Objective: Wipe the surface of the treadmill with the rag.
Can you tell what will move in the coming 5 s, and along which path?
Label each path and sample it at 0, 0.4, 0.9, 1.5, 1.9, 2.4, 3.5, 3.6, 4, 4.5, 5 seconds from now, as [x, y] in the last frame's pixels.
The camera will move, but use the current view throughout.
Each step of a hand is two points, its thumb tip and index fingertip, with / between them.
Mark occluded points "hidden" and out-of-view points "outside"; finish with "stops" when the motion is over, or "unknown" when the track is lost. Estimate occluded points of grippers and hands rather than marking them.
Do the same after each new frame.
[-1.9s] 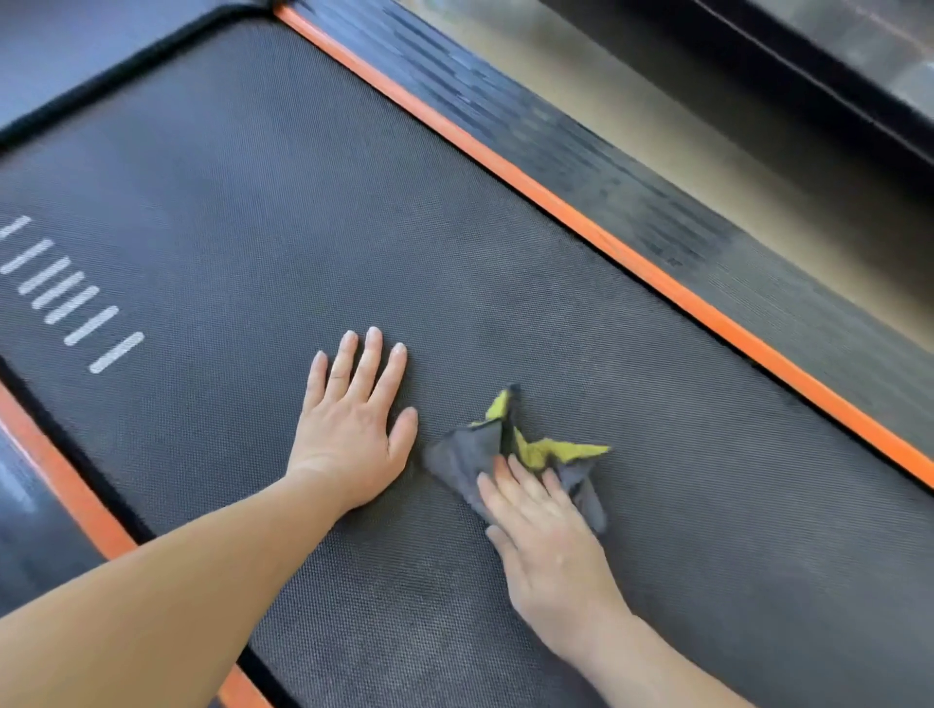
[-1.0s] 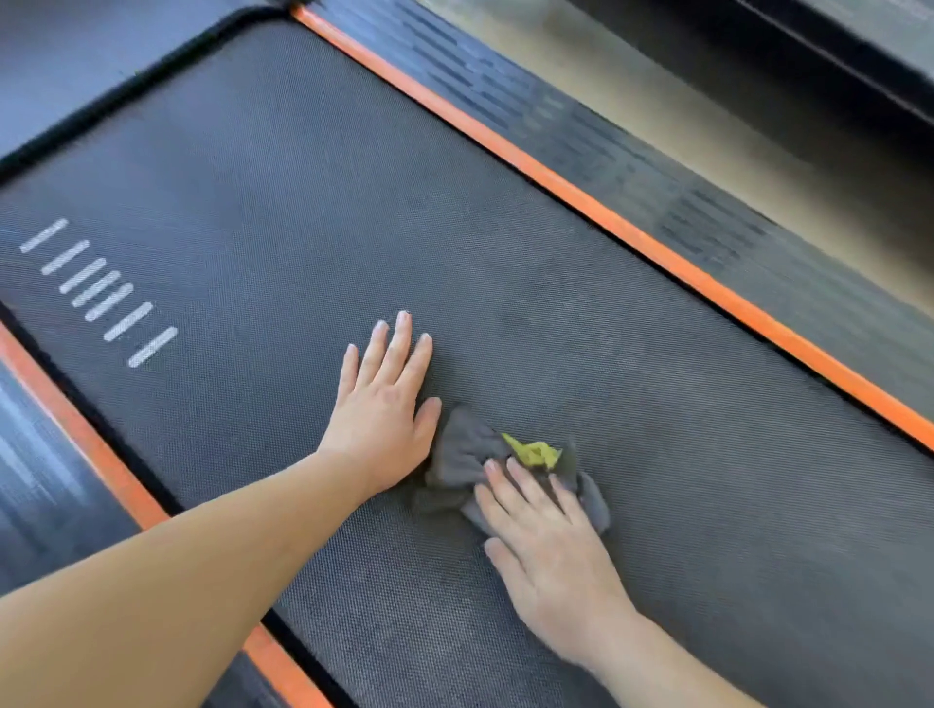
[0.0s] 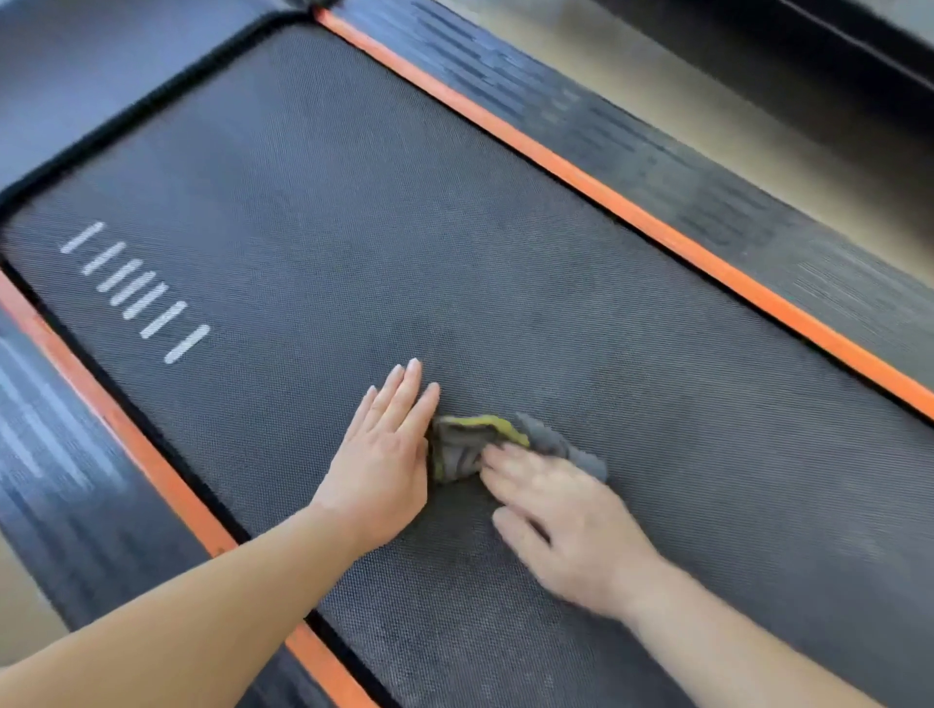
gray and yellow rag: [508, 445] [496, 410] [482, 403] [557, 443] [558, 453] [430, 376] [399, 406] [397, 409] [409, 549] [398, 593] [306, 516]
left hand: [413, 434]/[428, 378] [412, 441]/[429, 378] [509, 455]/[533, 413] [596, 519]/[613, 464] [570, 527]/[597, 482] [434, 403]/[451, 357] [450, 458]/[446, 401] [436, 452]/[443, 400] [464, 578]/[435, 513] [455, 621]/[421, 553] [371, 556]/[305, 514]
right hand: [493, 522]/[484, 473] [483, 475]/[470, 443] [626, 426]/[632, 381] [652, 430]/[647, 395] [642, 436]/[645, 397] [546, 405]/[552, 361] [493, 492]/[510, 357] [496, 494]/[510, 359] [494, 498]/[497, 368] [497, 611]/[447, 468] [495, 612]/[445, 472]

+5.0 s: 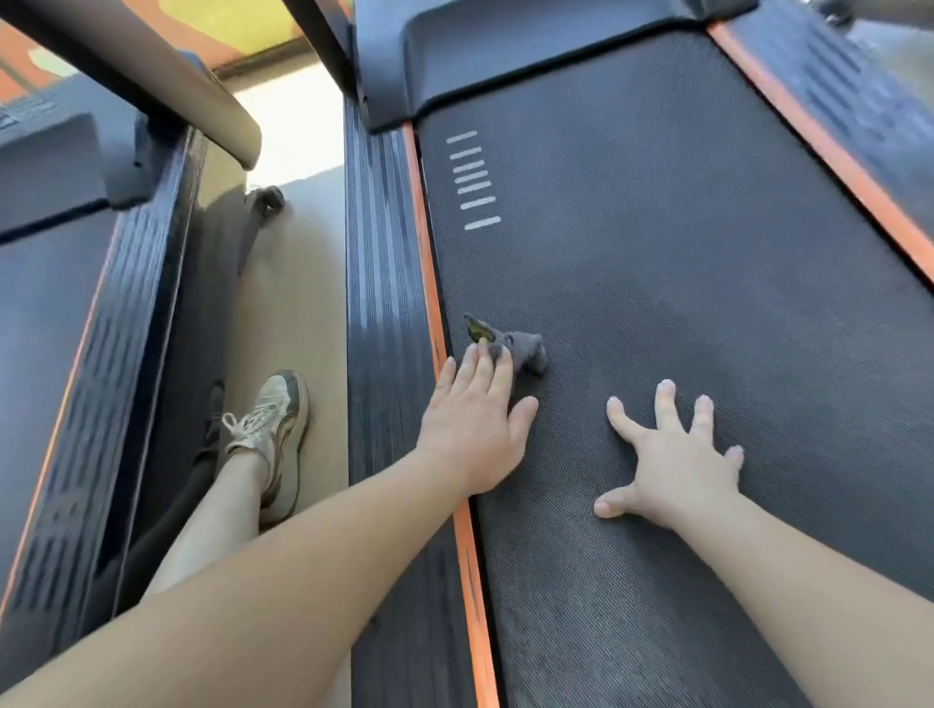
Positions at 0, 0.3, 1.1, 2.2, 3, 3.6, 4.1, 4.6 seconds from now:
gray and yellow rag: [502, 349] [515, 363] [518, 341] [505, 416] [504, 364] [536, 453] [525, 460] [518, 469]
left hand: [526, 399]/[499, 352] [534, 399]/[514, 353] [505, 374]/[521, 348] [508, 466]/[515, 450] [494, 372]/[501, 351] [548, 485]/[546, 481] [511, 507]/[530, 493] [511, 513]/[517, 504]

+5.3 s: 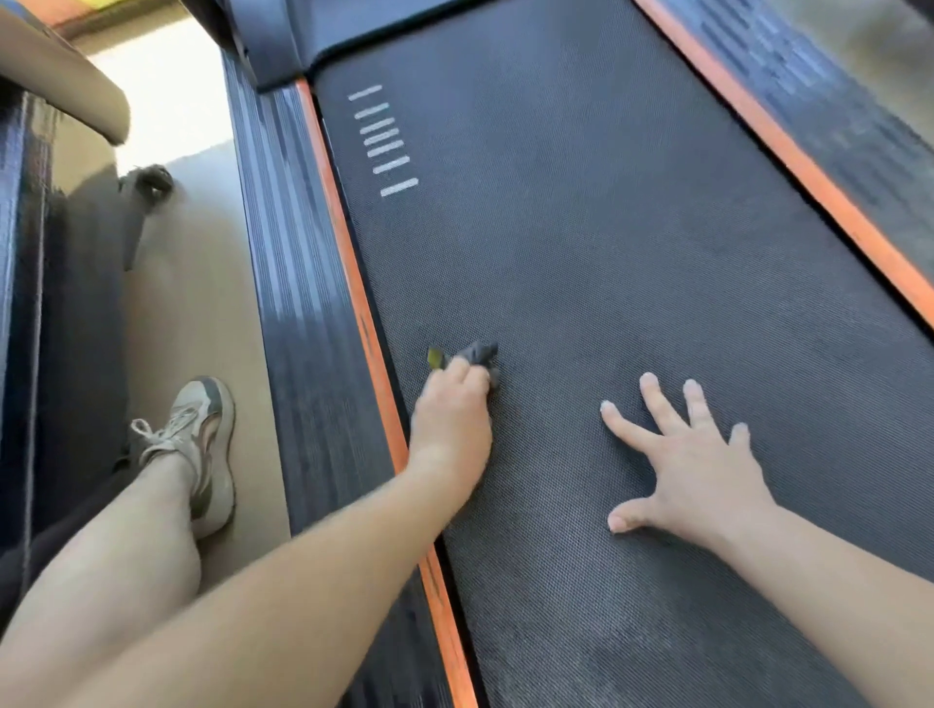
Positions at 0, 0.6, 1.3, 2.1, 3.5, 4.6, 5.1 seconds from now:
gray and yellow rag: [470, 365] [465, 380] [488, 436] [517, 415] [565, 499] [520, 443] [517, 430]
left hand: [476, 401]/[485, 390] [470, 433]/[472, 384] [503, 499]/[506, 467] [517, 450]/[520, 400] [542, 450]/[520, 452] [532, 457]/[515, 400] [539, 487]/[535, 411]
right hand: [594, 522]/[601, 389] [596, 525]/[601, 393] [597, 523]/[603, 395] [598, 524]/[606, 394] [596, 458]/[605, 451] [595, 519]/[611, 414] [596, 521]/[611, 416]

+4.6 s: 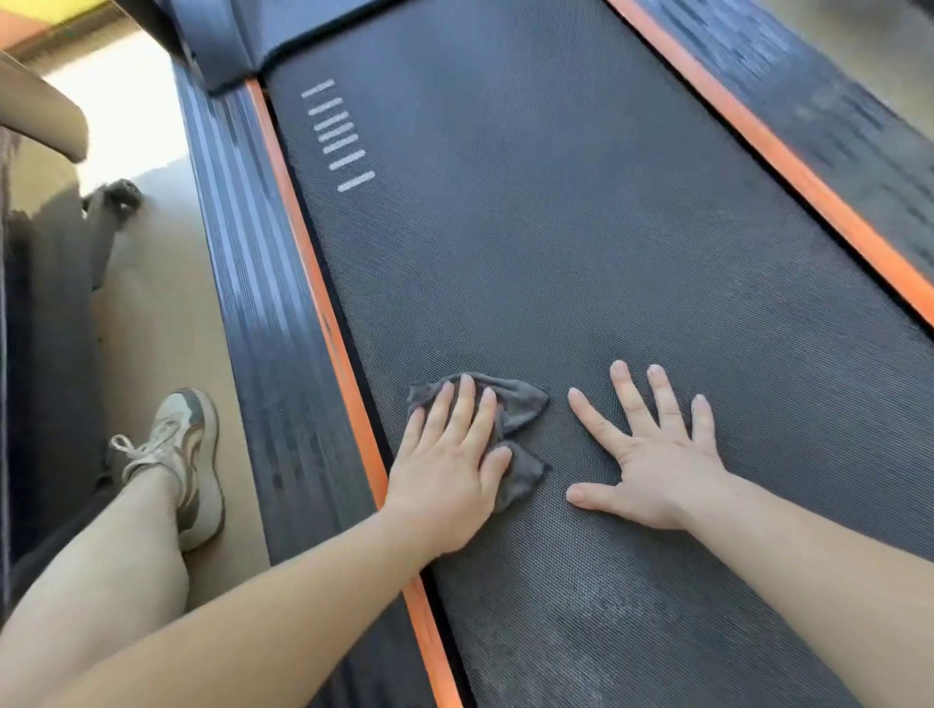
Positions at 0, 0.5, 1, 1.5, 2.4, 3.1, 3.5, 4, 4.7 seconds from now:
gray and yellow rag: [486, 426] [481, 413] [456, 399] [499, 451] [531, 401] [577, 457] [584, 406] [612, 344] [750, 366]
left hand: [498, 439]/[480, 384] [505, 467]/[499, 393] [495, 431]/[492, 381] [514, 504]/[513, 450] [530, 423]/[521, 375] [600, 506]/[601, 442] [614, 465]/[607, 398] [634, 381]/[636, 331] [739, 400]/[774, 356]
right hand: [564, 495]/[574, 390] [564, 497]/[575, 393] [563, 495]/[573, 391] [563, 495]/[574, 392] [661, 521]/[680, 385] [665, 522]/[705, 383] [665, 521]/[703, 386] [731, 506]/[812, 377] [772, 497]/[916, 373]

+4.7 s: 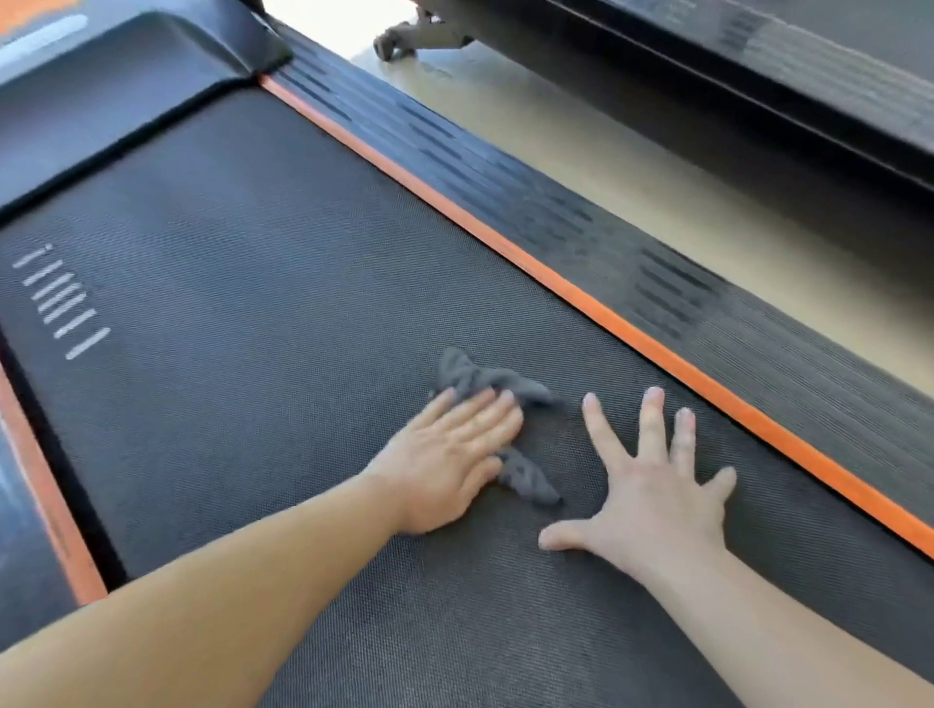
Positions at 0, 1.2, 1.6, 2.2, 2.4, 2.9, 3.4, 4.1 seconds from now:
gray and yellow rag: [493, 416] [507, 310] [506, 307] [550, 397] [498, 413] [514, 571] [486, 492] [553, 496]
left hand: [493, 452]/[511, 399] [516, 329]/[504, 291] [515, 340]/[507, 317] [507, 415]/[514, 411] [489, 450]/[498, 432] [480, 615]/[500, 573] [481, 529]/[484, 470] [564, 538]/[543, 459]
right hand: [532, 540]/[596, 386] [572, 529]/[630, 391] [575, 532]/[631, 393] [575, 532]/[630, 397] [574, 529]/[634, 397] [601, 637]/[590, 497] [613, 650]/[591, 498] [600, 657]/[639, 471]

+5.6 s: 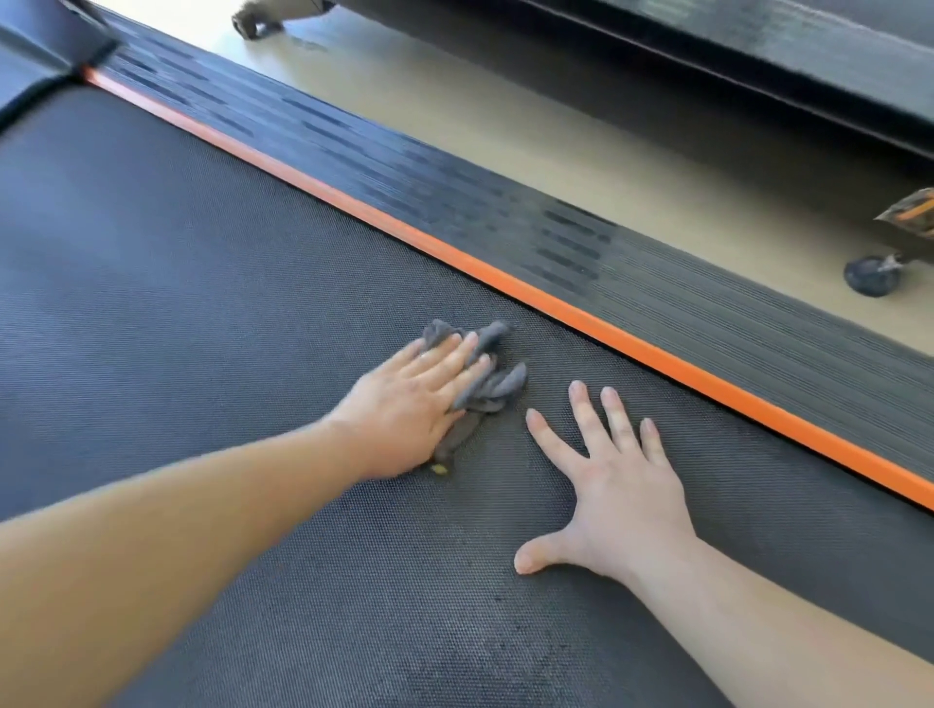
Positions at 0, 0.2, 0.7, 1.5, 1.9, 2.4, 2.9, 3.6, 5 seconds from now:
gray and yellow rag: [473, 380] [466, 340] [568, 402] [593, 379] [586, 377] [529, 370] [505, 346] [496, 416] [306, 545]
left hand: [458, 406]/[475, 355] [483, 379]/[471, 335] [559, 453]/[575, 398] [543, 406]/[576, 353] [554, 415]/[574, 370] [498, 405]/[536, 345] [492, 385]/[507, 347] [473, 436]/[490, 406] [284, 557]/[291, 541]
right hand: [508, 560]/[534, 400] [510, 559]/[536, 397] [577, 531]/[629, 401] [586, 539]/[625, 404] [617, 546]/[642, 407] [621, 561]/[628, 440] [599, 533]/[611, 440] [538, 534]/[555, 432] [462, 570]/[441, 454]

